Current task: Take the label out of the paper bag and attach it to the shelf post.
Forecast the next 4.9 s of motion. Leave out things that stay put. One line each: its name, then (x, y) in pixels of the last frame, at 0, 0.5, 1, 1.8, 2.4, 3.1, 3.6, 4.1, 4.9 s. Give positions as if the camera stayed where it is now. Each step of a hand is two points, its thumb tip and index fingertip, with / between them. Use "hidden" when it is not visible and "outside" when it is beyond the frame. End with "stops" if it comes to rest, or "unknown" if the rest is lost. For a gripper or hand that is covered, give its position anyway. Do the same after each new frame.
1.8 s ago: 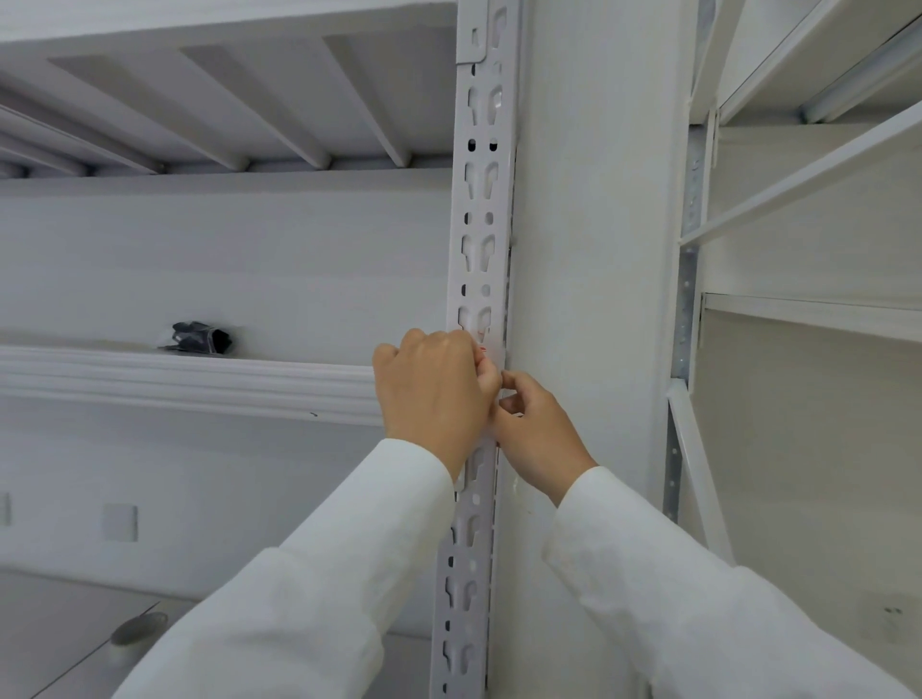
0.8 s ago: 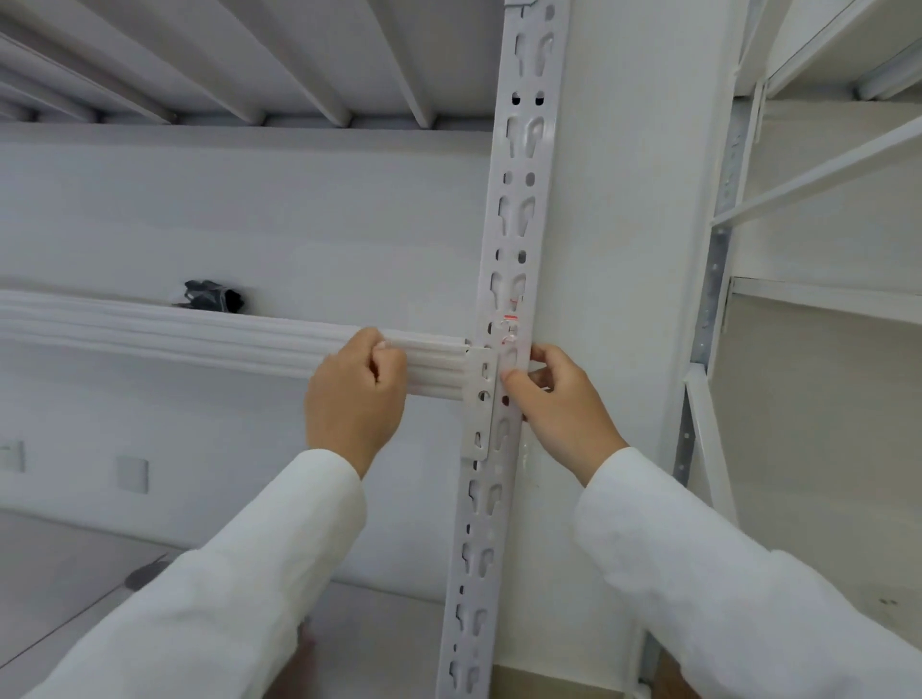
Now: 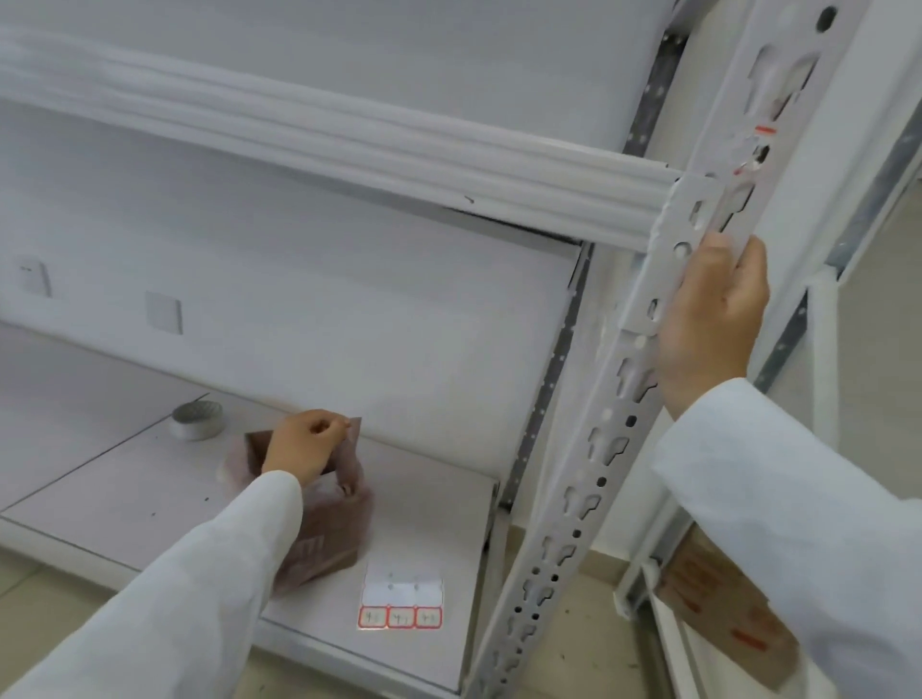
left hand: (339, 426)/(350, 436) (327, 441)/(331, 456) (327, 412)/(328, 433) (818, 88)/(780, 106) (790, 101)/(752, 120) (778, 106)/(769, 105) (800, 101)/(767, 111) (663, 86)/(643, 102) (661, 109)/(639, 145)
right hand: (719, 235)/(701, 249) (723, 234)/(688, 244) (722, 227)/(702, 213) (769, 169)/(777, 138) (767, 180)/(792, 157) (771, 185)/(795, 157) (768, 192)/(789, 169) (774, 143)/(767, 117) (761, 128)/(758, 162)

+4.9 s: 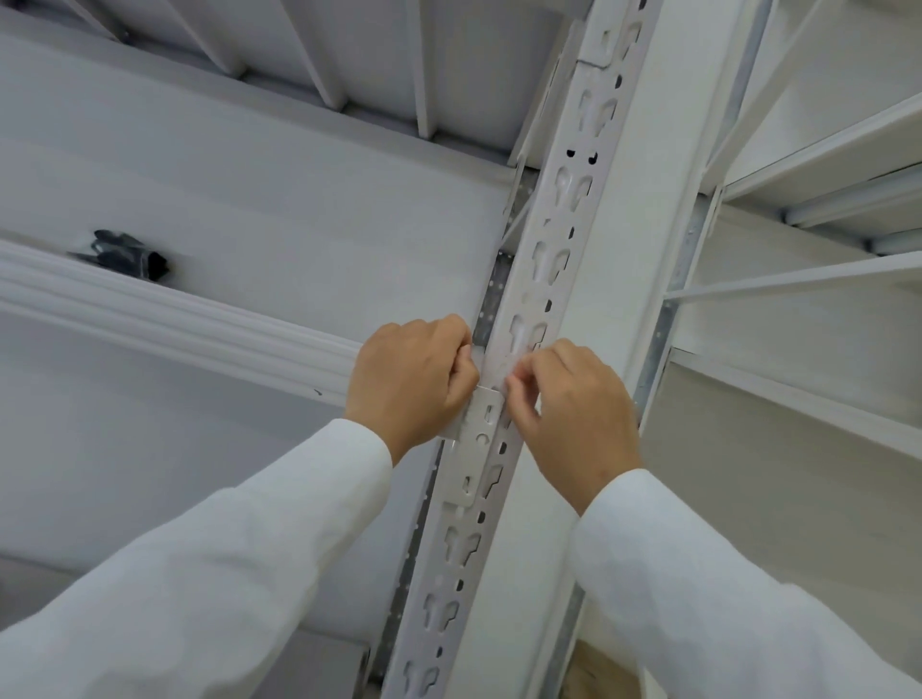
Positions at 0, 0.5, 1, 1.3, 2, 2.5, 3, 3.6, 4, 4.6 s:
right hand: (518, 366)/(524, 383) (530, 366)/(527, 364) (523, 368)/(525, 384) (525, 375)/(531, 376) (520, 372)/(532, 383) (543, 368)/(541, 378) (523, 357)/(525, 360) (532, 345)/(542, 358) (522, 358)/(521, 347) (530, 360)/(542, 369)

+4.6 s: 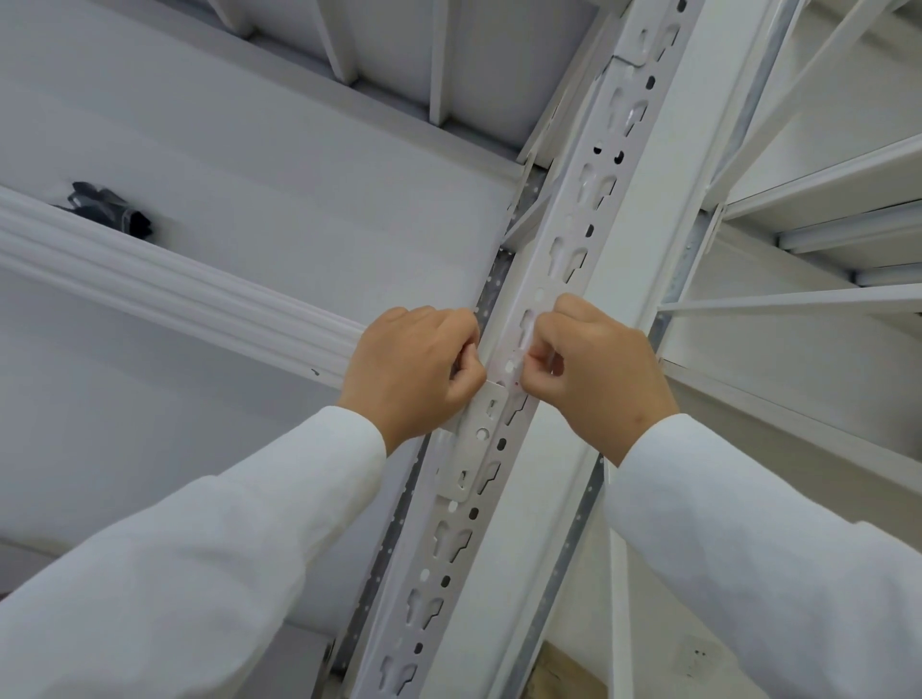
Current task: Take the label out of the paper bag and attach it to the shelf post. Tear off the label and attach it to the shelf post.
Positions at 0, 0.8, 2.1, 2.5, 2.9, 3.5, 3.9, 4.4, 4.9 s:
torn red-and-white label remnant: (527, 365) (527, 365) hidden (555, 337) (412, 394) (196, 482) hidden hidden hidden
left hand: (463, 345)/(453, 357) (469, 344)/(457, 358) (465, 346)/(456, 362) (464, 350)/(455, 366) (474, 349)/(463, 364) (197, 472)/(207, 481) (44, 590)/(50, 607) (101, 606)/(74, 632) (207, 698)/(219, 667)
right hand: (538, 357)/(551, 367) (567, 349)/(562, 347) (583, 320)/(572, 315) (562, 329)/(547, 337) (570, 370)/(570, 395) (199, 466)/(174, 500) (167, 597)/(176, 607) outside outside/(259, 650)

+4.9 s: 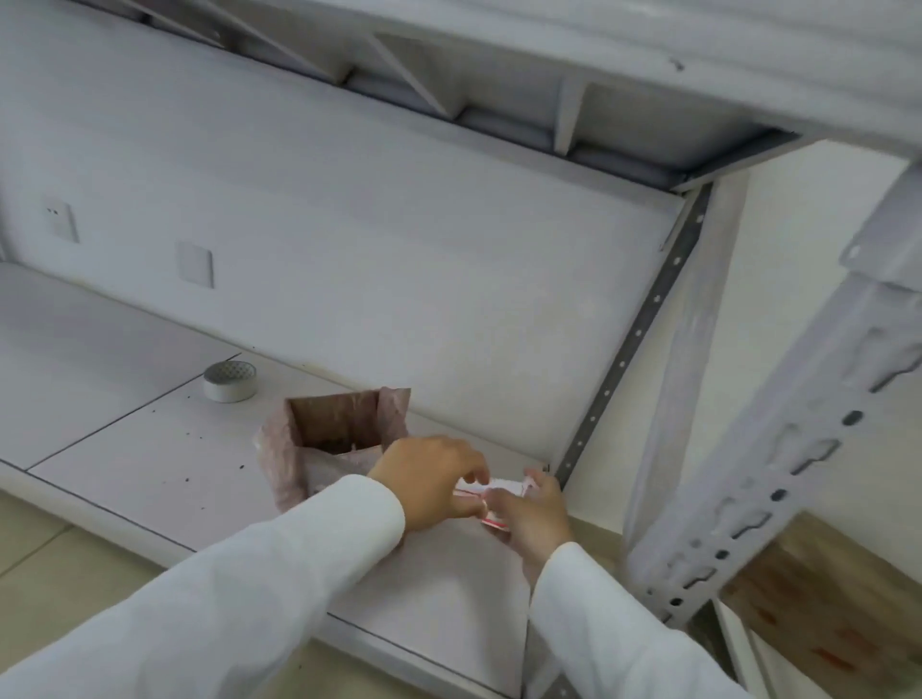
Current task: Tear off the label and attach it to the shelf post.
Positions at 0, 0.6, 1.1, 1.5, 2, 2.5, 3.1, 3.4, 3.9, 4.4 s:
white label backing sheet: (490, 503) (632, 463) (602, 548) (580, 554) (589, 533) (578, 541) (628, 519) (616, 536) (527, 463) (493, 592)
red-bordered numbered label: hidden hidden hidden hidden hidden hidden hidden hidden (475, 421) (452, 431)
left hand: (490, 497)/(490, 472) (590, 483)/(583, 452) (559, 439)/(579, 462) (558, 462)/(554, 474) (529, 461)/(545, 475) (518, 451)/(540, 471) (563, 469)/(554, 456) (538, 469)/(542, 501) (451, 414)/(470, 430) (430, 423)/(447, 445)
right hand: (481, 498)/(513, 464) (565, 443)/(609, 398) (568, 429)/(615, 372) (551, 446)/(592, 377) (550, 455)/(560, 416) (547, 454)/(564, 414) (556, 460)/(556, 439) (556, 477)/(537, 451) (562, 461)/(547, 464) (495, 570)/(485, 577)

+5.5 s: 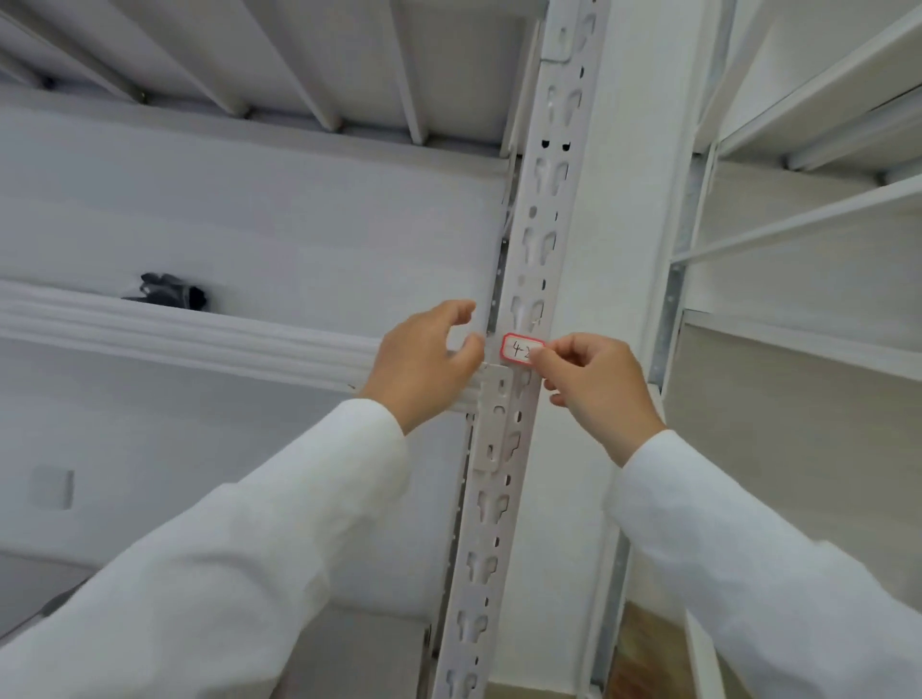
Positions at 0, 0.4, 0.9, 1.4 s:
left hand: (479, 329)/(474, 302) (511, 319)/(500, 346) (490, 299)/(485, 351) (492, 324)/(496, 337)
right hand: (532, 348)/(532, 362) (527, 335)/(533, 360) (508, 332)/(514, 333) (507, 360)/(512, 334)

